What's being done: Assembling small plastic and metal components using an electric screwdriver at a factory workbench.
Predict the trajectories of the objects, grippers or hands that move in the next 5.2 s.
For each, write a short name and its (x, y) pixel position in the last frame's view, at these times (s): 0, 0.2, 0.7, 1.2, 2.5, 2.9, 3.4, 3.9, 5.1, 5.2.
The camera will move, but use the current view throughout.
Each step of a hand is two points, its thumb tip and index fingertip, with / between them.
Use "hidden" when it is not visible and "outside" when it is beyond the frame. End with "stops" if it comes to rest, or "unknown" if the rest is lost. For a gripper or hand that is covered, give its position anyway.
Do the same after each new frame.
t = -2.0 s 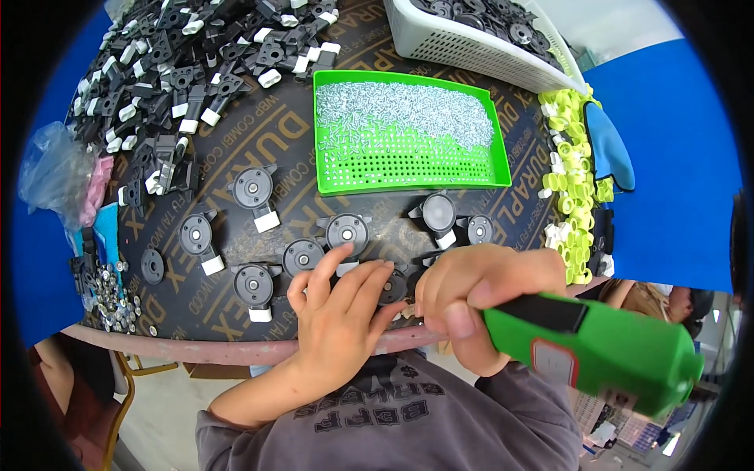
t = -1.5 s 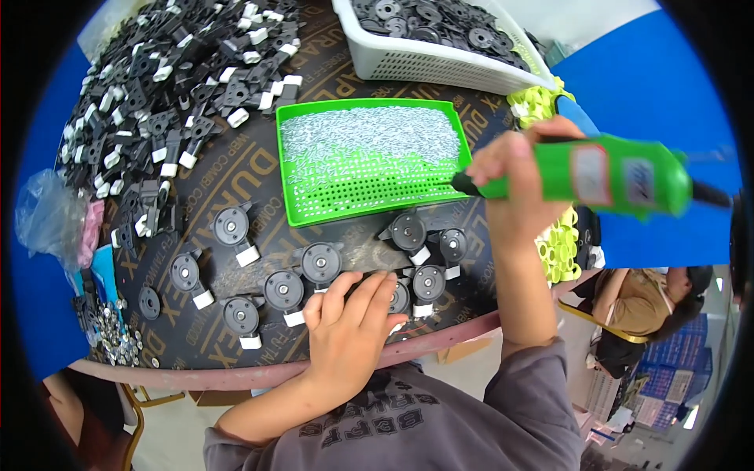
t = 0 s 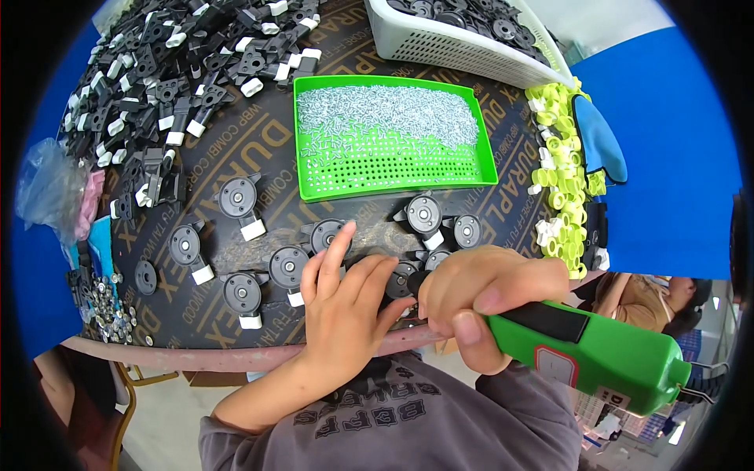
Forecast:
green electric screwdriver: (568, 346) (562, 336) (584, 162) (576, 166) (569, 336) (584, 152) (556, 139) (581, 323) (574, 338) (573, 338)
black round plastic assembly with white tip: (329, 237) (329, 237) (329, 237) (329, 237) (329, 237) (336, 240) (368, 252) stops
left hand: (399, 301)/(389, 261) (399, 300)/(388, 261) (407, 303)/(389, 261) (405, 301)/(388, 260) (405, 298)/(392, 256) (348, 273)/(320, 222) (370, 280)/(350, 238) (373, 276)/(356, 233) (367, 283)/(367, 268) (368, 284)/(368, 267)
right hand: (443, 313)/(487, 293) (427, 307)/(465, 281) (536, 132)/(558, 118) (521, 135)/(545, 120) (453, 334)/(491, 306) (518, 124)/(544, 103) (486, 114)/(509, 92) (476, 316)/(555, 256) (504, 389)/(582, 331) (501, 387)/(578, 329)

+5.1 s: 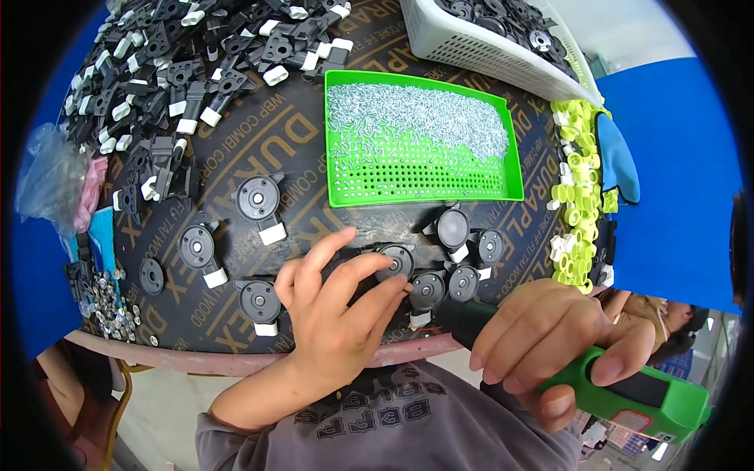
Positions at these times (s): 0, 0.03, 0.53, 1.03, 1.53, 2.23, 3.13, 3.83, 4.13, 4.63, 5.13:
green electric screwdriver: (601, 379) (601, 379) (593, 344) (590, 335) (600, 361) (596, 395) (593, 393) (596, 331) (584, 345) (633, 251) (573, 196)
left hand: (390, 295)/(393, 282) (391, 296)/(394, 280) (396, 287)/(381, 244) unknown
right hand: (536, 418)/(608, 375) (534, 417)/(606, 373) (478, 309)/(545, 280) (487, 324)/(556, 288) (550, 396)/(629, 347) (588, 449)/(640, 404) (580, 446)/(635, 402) (491, 310)/(558, 269) (450, 318)/(511, 291) (543, 222)/(596, 178) (456, 163)/(502, 127)

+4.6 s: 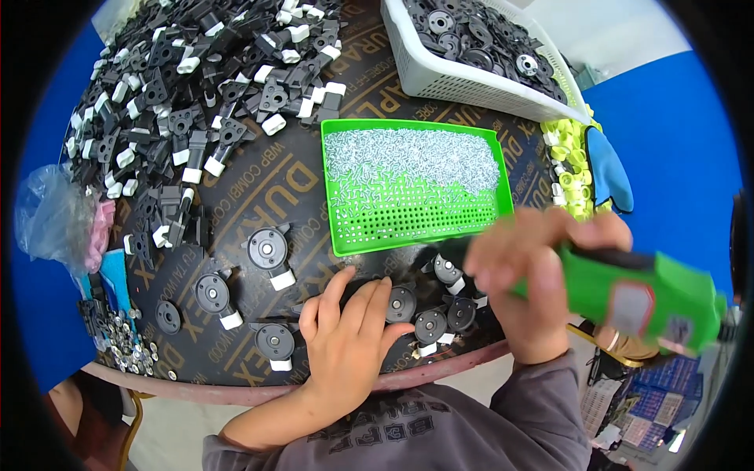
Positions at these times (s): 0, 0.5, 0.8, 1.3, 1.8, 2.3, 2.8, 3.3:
green electric screwdriver: (607, 294) (555, 244) (552, 245) (565, 403) (544, 395) (545, 366) (564, 246) (612, 309)
right hand: (524, 275)/(575, 227) (448, 219)/(489, 183) (447, 219)/(487, 185) (474, 389)/(549, 358) (439, 372)/(504, 351) (449, 345)/(508, 318) (467, 223)/(505, 186) (529, 259)/(568, 222)

